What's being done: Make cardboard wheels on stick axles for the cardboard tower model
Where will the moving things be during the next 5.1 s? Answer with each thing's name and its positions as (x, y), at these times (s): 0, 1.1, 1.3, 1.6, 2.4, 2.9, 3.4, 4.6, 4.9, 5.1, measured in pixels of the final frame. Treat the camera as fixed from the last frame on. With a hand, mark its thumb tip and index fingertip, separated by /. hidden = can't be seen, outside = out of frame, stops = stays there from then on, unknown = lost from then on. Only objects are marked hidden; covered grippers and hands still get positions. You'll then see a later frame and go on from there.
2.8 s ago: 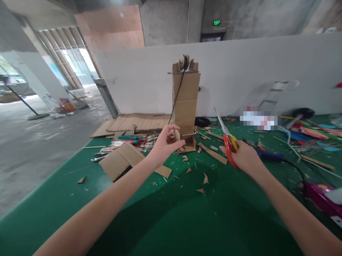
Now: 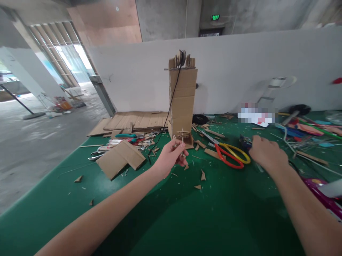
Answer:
cardboard wheel on stick axle: (183, 136) (177, 150) (177, 151) (177, 151) (177, 151) stops
blue hot glue gun: (248, 144) (204, 160) (202, 160) (201, 160) (201, 163) stops
left hand: (185, 144)/(183, 147) (167, 152)/(169, 151) (167, 152)/(169, 153) (169, 153)/(170, 153) (168, 153)/(169, 152) (167, 153)/(169, 153) (167, 152)/(169, 153) stops
right hand: (253, 146)/(250, 140) (198, 168)/(201, 171) (198, 167)/(200, 170) (197, 167)/(200, 169) (196, 171)/(202, 173) (195, 171)/(201, 174) (195, 172)/(200, 174) stops

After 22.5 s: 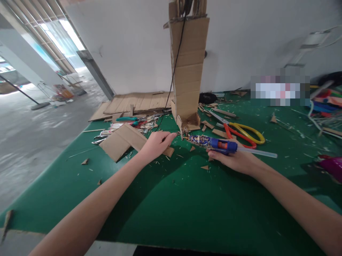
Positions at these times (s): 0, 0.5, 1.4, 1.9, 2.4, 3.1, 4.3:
left hand: (175, 134)/(166, 145) (176, 135)/(166, 146) (175, 135)/(170, 146) (175, 136)/(174, 143) (174, 135)/(175, 140) (175, 136)/(176, 140) (173, 135)/(173, 144)

